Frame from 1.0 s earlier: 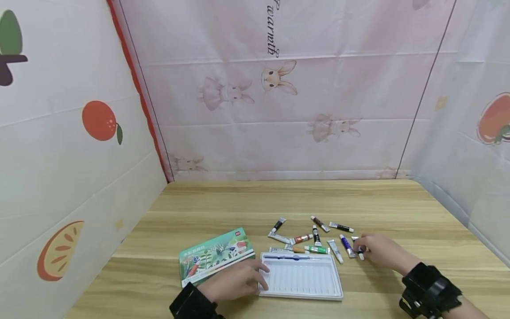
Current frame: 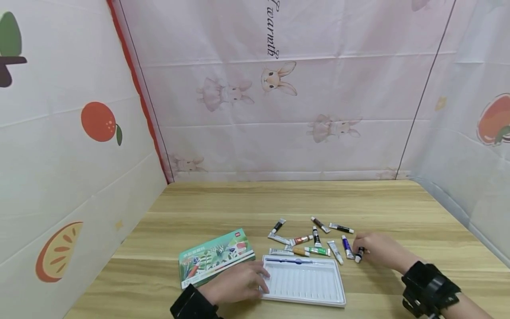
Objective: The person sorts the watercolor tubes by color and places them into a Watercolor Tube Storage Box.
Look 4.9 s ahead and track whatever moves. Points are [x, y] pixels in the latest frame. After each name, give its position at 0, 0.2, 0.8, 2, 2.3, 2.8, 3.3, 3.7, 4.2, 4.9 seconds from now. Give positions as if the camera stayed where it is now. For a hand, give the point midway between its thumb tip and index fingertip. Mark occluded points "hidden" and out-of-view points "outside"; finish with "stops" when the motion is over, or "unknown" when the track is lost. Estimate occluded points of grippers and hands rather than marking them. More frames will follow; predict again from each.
dark blue paint tube: [360, 253] [360, 254] [353, 257] [332, 285] stops
right hand: [352, 255] [351, 254] [345, 259] [325, 286] [324, 286] [325, 287] [325, 290] [325, 290] [324, 285] [342, 244]

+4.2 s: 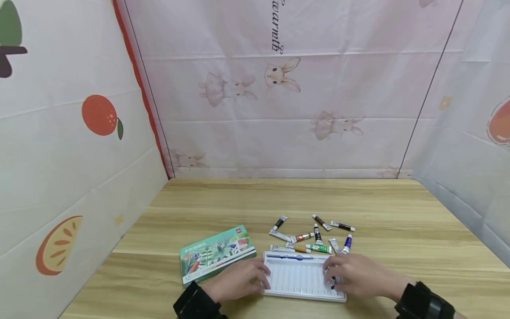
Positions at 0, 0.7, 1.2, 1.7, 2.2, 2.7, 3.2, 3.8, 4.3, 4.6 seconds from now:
purple paint tube: [347, 244] [348, 245] [348, 250] [350, 252] [351, 253] [347, 252] [325, 278] [328, 283] stops
right hand: [325, 282] [344, 242] [345, 248] [343, 250] [345, 253] [339, 254] [320, 274] [320, 283] [319, 288] [319, 288]

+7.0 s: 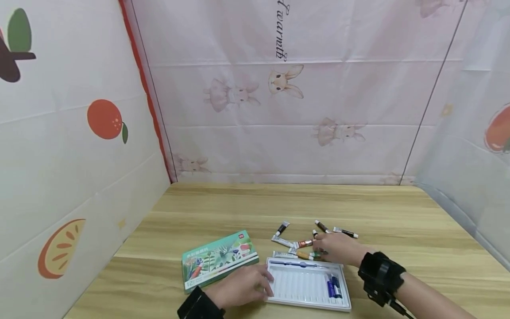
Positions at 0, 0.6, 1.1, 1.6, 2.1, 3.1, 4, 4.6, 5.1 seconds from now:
green paint tube: [319, 255] [322, 256] [323, 254] [325, 291] [326, 292] [326, 291] [326, 289] stops
right hand: [313, 256] [318, 257] [317, 259] [317, 286] [318, 291] [318, 293] [317, 288] [331, 241] [339, 256]

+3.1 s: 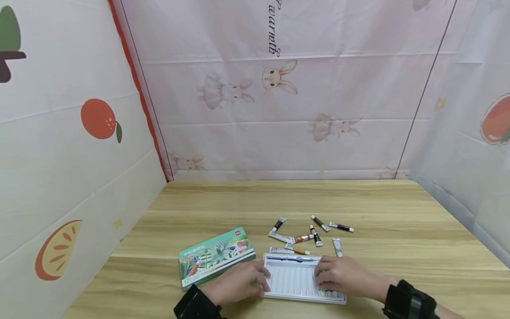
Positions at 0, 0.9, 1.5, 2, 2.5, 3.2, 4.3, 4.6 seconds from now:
white paint tube: [338, 248] [338, 248] [338, 248] [339, 252] [340, 254] [332, 247] [316, 283] [316, 284]
right hand: [314, 287] [313, 282] [326, 236] [334, 250] [334, 254] [327, 248] [309, 284] [307, 286]

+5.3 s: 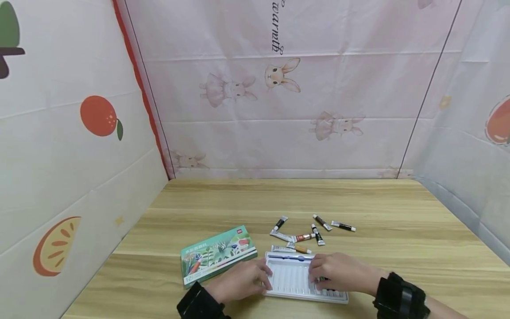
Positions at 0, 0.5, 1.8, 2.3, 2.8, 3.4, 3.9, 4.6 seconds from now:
white paint tube: [281, 236] [281, 236] [281, 236] [281, 236] [281, 236] [279, 237] [290, 252] [310, 279]
right hand: [308, 285] [309, 287] [311, 287] [301, 268] [279, 235] [281, 244] unknown

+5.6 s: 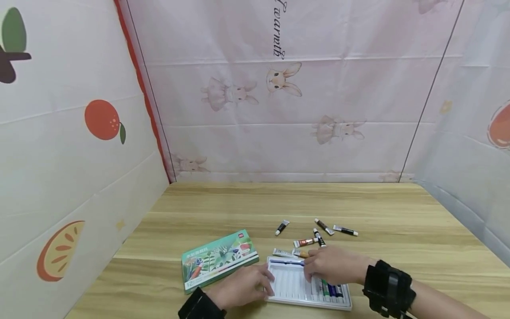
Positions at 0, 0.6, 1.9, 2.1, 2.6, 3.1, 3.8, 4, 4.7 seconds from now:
white paint tube: [284, 253] [284, 253] [284, 253] [284, 253] [284, 253] [284, 253] [282, 254] [286, 254] [306, 294]
left hand: [267, 298] [267, 297] [267, 298] [267, 298] [267, 298] [269, 301] [269, 283] stops
right hand: [306, 280] [305, 288] [304, 292] [305, 292] [307, 290] [288, 255] [278, 258] [283, 261] [297, 290]

